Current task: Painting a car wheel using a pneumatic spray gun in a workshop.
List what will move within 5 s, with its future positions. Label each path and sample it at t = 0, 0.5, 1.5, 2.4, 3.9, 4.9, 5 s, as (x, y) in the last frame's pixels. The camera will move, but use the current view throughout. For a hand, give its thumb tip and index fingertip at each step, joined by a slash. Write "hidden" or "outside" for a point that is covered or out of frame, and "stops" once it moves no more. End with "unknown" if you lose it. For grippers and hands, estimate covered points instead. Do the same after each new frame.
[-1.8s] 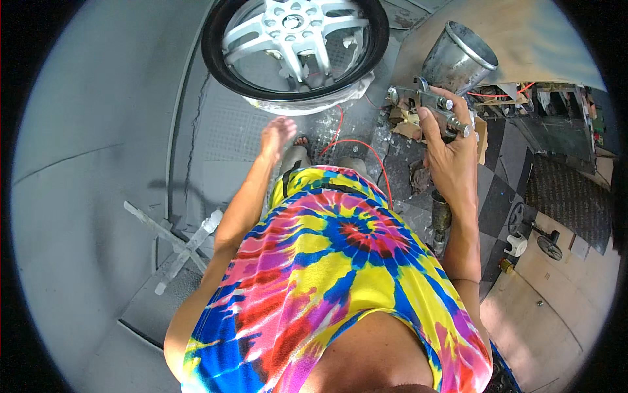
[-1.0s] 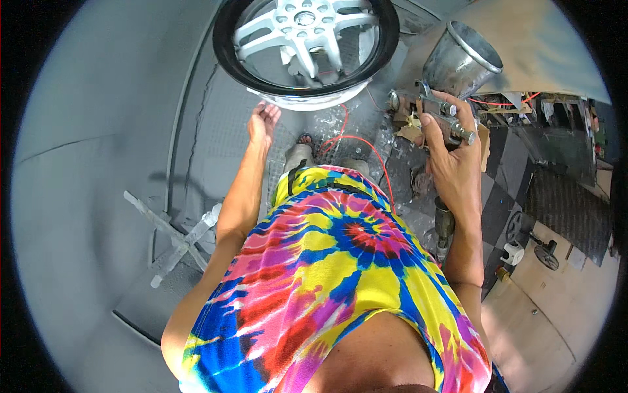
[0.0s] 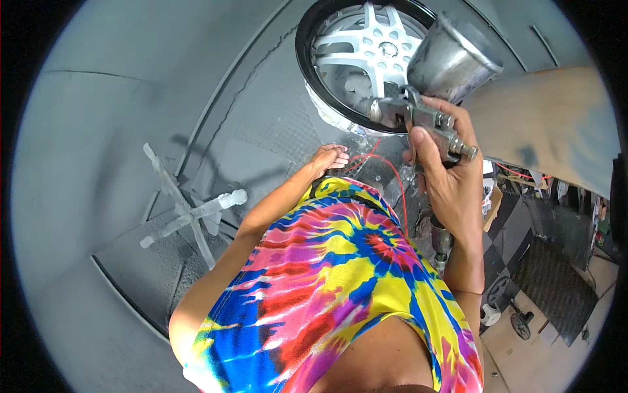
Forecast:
metal spray gun with paint cup: (420, 118) (439, 97) (529, 66) (527, 95) (501, 98) (497, 101) (494, 98)
car wheel with black rim and silver spokes: (388, 49) (400, 56) (407, 65) stops
left hand: (342, 149)/(346, 150) (324, 125)/(331, 128) (332, 130)/(343, 131) (339, 134)/(351, 137) (329, 114)/(344, 123) (299, 75)/(315, 80) (292, 78)/(308, 82)
right hand: (419, 130)/(425, 106) (436, 109)/(442, 86) (522, 62)/(531, 67) (521, 95)/(529, 97) (496, 100)/(507, 99) (491, 103)/(502, 100) (490, 100)/(500, 98)

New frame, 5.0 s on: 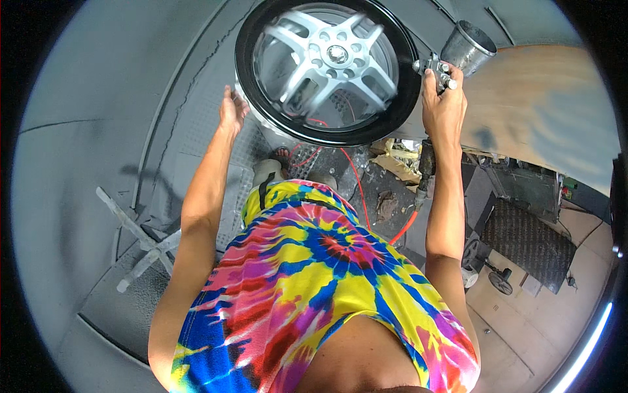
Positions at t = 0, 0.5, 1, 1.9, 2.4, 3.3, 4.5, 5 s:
metal spray gun with paint cup: (436, 69) (440, 66) (454, 82) (456, 75) (455, 84) (408, 151) (371, 136) (385, 140)
car wheel with black rim and silver spokes: (337, 54) (336, 57) (341, 58) (342, 62) (337, 62) (220, 75) stops
left hand: (226, 87)/(243, 87) (253, 126)/(272, 131) (256, 111)/(265, 115) (246, 99)/(249, 95) (236, 93)/(240, 88) (297, 176)/(292, 176) (379, 168)/(373, 150) (377, 187)/(385, 179)
right hand: (431, 73)/(442, 68) (434, 70)/(447, 66) (448, 87)/(460, 81) (450, 77)/(461, 76) (449, 86)/(460, 85) (402, 160)/(416, 148) (369, 149)/(375, 130) (380, 150)/(387, 133)

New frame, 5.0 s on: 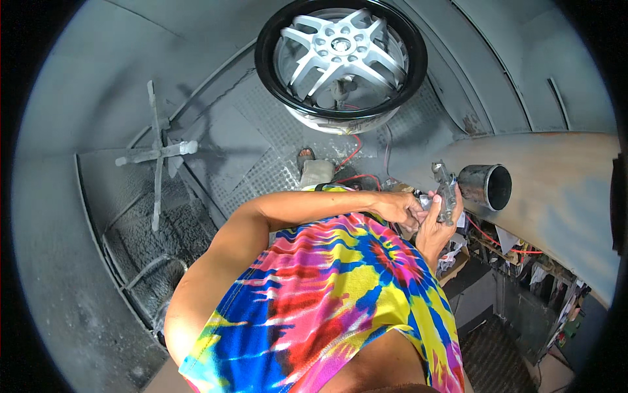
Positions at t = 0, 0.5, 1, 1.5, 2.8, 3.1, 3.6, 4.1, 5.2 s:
metal spray gun with paint cup: (446, 192) (448, 190) (449, 194) (453, 163) outside outside outside outside outside
car wheel with black rim and silver spokes: (341, 45) (341, 45) (341, 45) (341, 45) (341, 45) (341, 45) (341, 45) (341, 45) (376, 71)
left hand: (413, 229)/(424, 227) (415, 229)/(424, 228) (447, 208)/(452, 197) (448, 185)/(456, 173) (298, 54)/(298, 49) (304, 47)/(309, 48) outside outside (288, 72)/(294, 80)
right hand: (439, 198)/(452, 186) (441, 195)/(456, 183) (439, 194)/(454, 184) (438, 174)/(455, 165) outside outside outside outside outside

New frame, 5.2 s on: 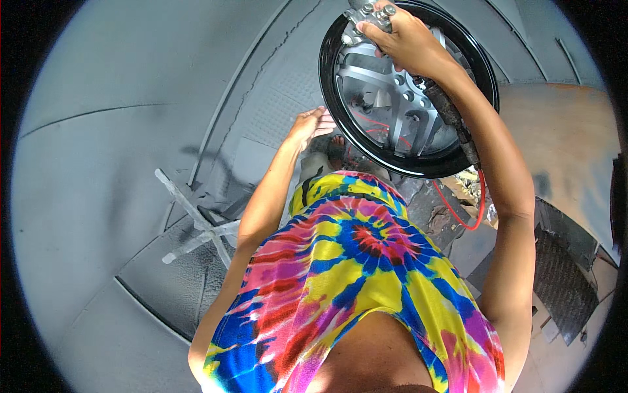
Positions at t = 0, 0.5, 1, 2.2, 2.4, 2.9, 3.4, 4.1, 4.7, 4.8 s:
metal spray gun with paint cup: (369, 20) (362, 22) (371, 16) (380, 12) (372, 20) (366, 49) (383, 17) (427, 15) (382, 8) (381, 7)
left hand: (321, 107)/(330, 113) (323, 112)/(329, 113) (323, 111)/(329, 113) (323, 112)/(328, 113) (323, 112)/(327, 113) (323, 112)/(326, 113) (328, 117)/(329, 115) (315, 109)/(321, 111) (331, 123)/(333, 126) (331, 123)/(333, 125)
right hand: (366, 23)/(372, 19) (359, 26)/(365, 25) (369, 19)/(374, 17) (376, 10)/(383, 7) (372, 22)/(378, 18) (360, 57)/(365, 48) (380, 20)/(386, 16) (418, 14)/(424, 17) (374, 9)/(387, 12) (373, 8)/(385, 13)

